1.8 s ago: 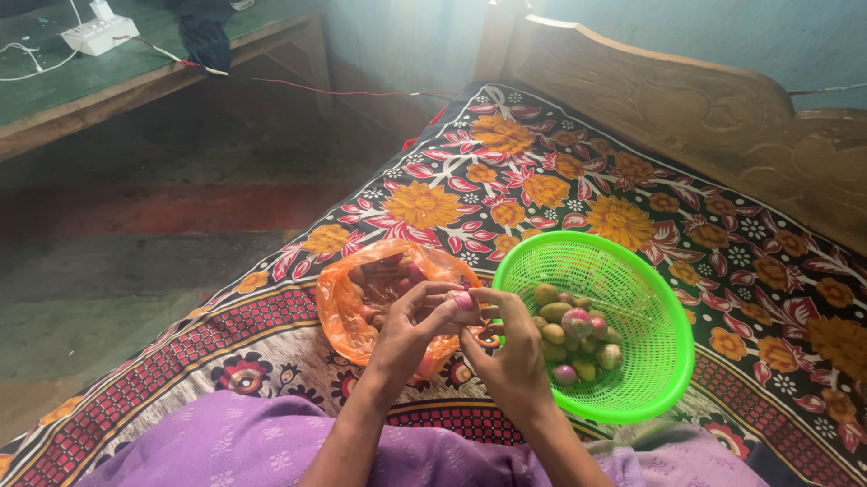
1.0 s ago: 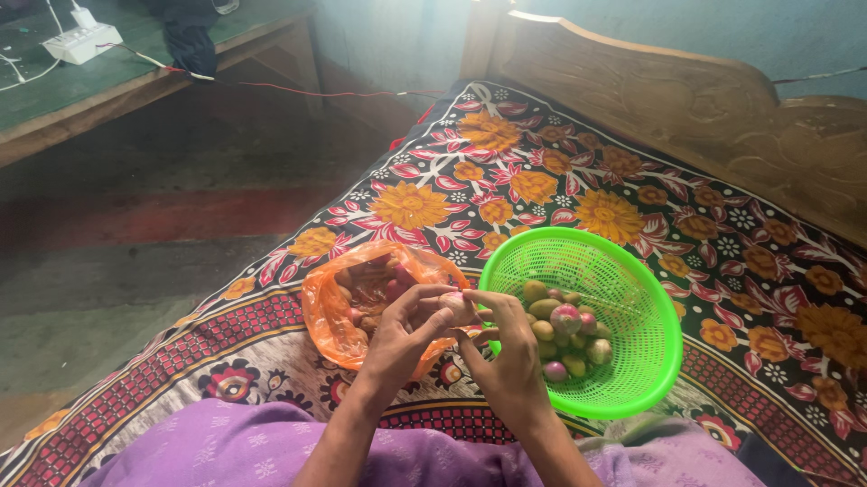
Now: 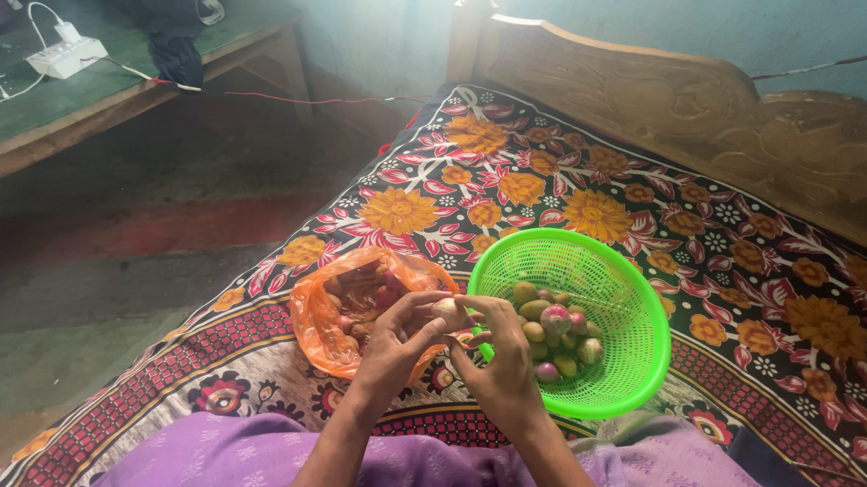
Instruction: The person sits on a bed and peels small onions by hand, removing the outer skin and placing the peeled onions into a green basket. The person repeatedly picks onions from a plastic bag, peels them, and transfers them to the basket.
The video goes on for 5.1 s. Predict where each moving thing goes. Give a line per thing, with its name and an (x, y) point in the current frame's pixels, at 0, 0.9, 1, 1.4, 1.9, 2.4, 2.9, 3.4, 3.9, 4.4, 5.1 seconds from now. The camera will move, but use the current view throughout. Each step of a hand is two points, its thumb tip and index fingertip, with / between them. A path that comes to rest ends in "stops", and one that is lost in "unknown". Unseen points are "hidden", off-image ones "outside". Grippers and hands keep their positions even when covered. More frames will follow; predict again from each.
small pink and cream onion: (448, 314) (456, 314) (456, 314) (458, 316) (458, 316) (461, 313) (463, 312) (469, 307) (476, 305) (482, 299) (487, 297)
left hand: (441, 324)/(447, 299) (444, 321)/(452, 298) (447, 323)/(453, 300) (444, 325)/(455, 299) (446, 324)/(452, 299) (448, 329)/(454, 297) (450, 329)/(454, 298) (458, 317)/(460, 294) (467, 323)/(468, 288) (473, 310)/(473, 283) (484, 303)/(479, 286)
right hand: (449, 343)/(457, 297) (455, 340)/(463, 291) (455, 340)/(464, 294) (458, 338)/(467, 296) (455, 342)/(463, 292) (458, 336)/(469, 297) (461, 332)/(471, 298) (473, 331)/(479, 290) (481, 328)/(485, 291) (485, 325)/(492, 285) (490, 320)/(501, 283)

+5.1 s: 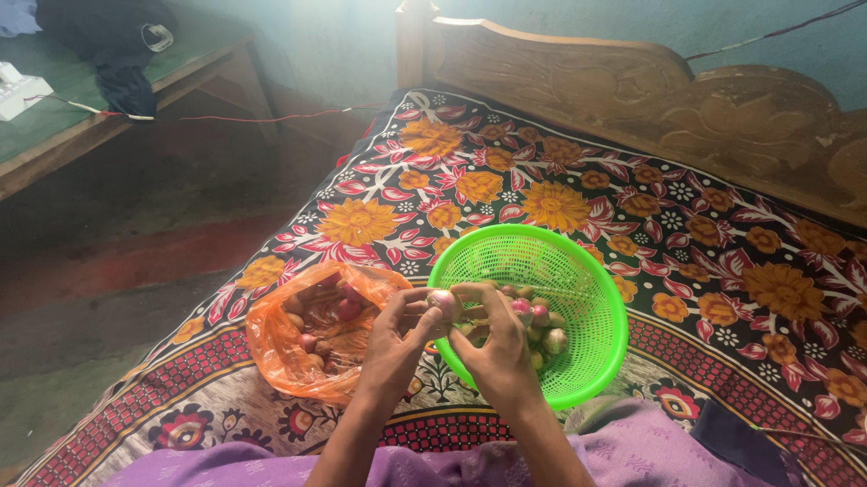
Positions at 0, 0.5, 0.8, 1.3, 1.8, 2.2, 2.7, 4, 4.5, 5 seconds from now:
small pink and cream onion: (442, 304) (449, 302) (456, 300) (461, 304) (472, 301) (477, 301) (482, 305) (495, 305) (502, 304) (509, 306)
left hand: (439, 310)/(436, 293) (442, 313)/(443, 287) (449, 312)/(450, 284) (456, 312)/(453, 291) (463, 311)/(462, 279) (467, 310)/(468, 281) (476, 311)/(476, 288) (490, 308)/(488, 289) (495, 310)/(497, 285) (509, 308)/(505, 290)
right hand: (445, 327)/(453, 288) (452, 325)/(460, 287) (458, 324)/(464, 285) (461, 327)/(471, 289) (472, 319)/(478, 286) (479, 319)/(484, 287) (486, 325)/(493, 289) (498, 322)/(503, 293) (512, 318)/(515, 292) (513, 322)/(519, 293)

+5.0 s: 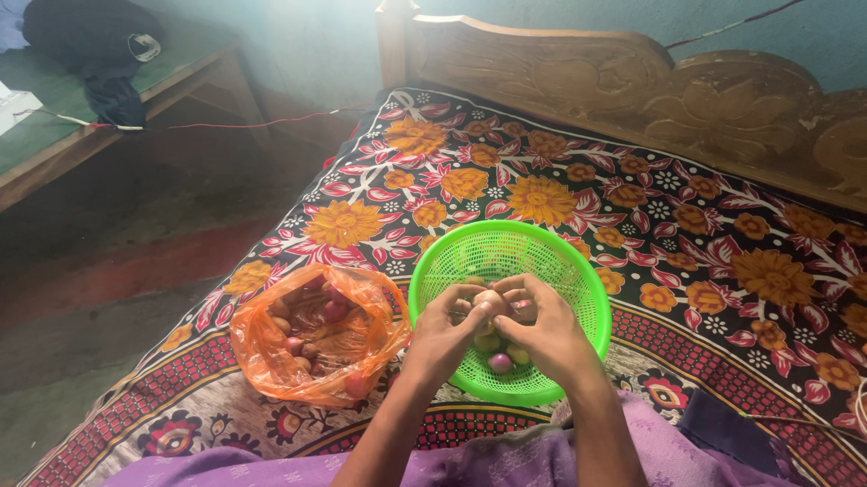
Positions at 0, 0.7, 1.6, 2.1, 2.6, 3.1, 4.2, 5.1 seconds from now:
small pink and cream onion: (489, 304) (508, 308) (519, 316) (519, 321) (517, 329) (518, 332) (505, 337) (505, 337)
left hand: (489, 306)/(486, 289) (500, 315)/(499, 292) (507, 319)/(504, 304) (517, 321)/(508, 308) (517, 328)/(509, 342) (513, 331)/(500, 344) (512, 330)/(502, 326) (492, 316)/(489, 309)
right hand: (492, 320)/(499, 291) (505, 320)/(512, 296) (511, 327)/(524, 310) (516, 332)/(525, 312) (516, 334)/(526, 320) (518, 338)/(525, 322) (525, 318)/(522, 308) (508, 311)/(514, 301)

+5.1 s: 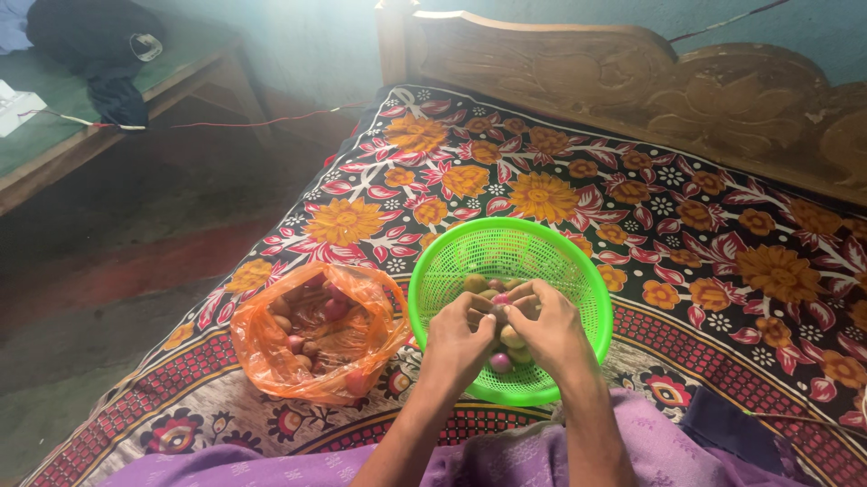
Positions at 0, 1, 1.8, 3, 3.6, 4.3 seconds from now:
left hand: (491, 314)/(487, 307) (472, 313)/(477, 304) (457, 314)/(463, 306) (419, 322)/(423, 321) (402, 331)/(407, 328) (375, 345)/(377, 339)
right hand: (506, 309)/(513, 298) (487, 307)/(495, 292) (463, 311)/(472, 294) (433, 314)/(441, 293) (417, 322)/(424, 300) (393, 342)/(396, 317)

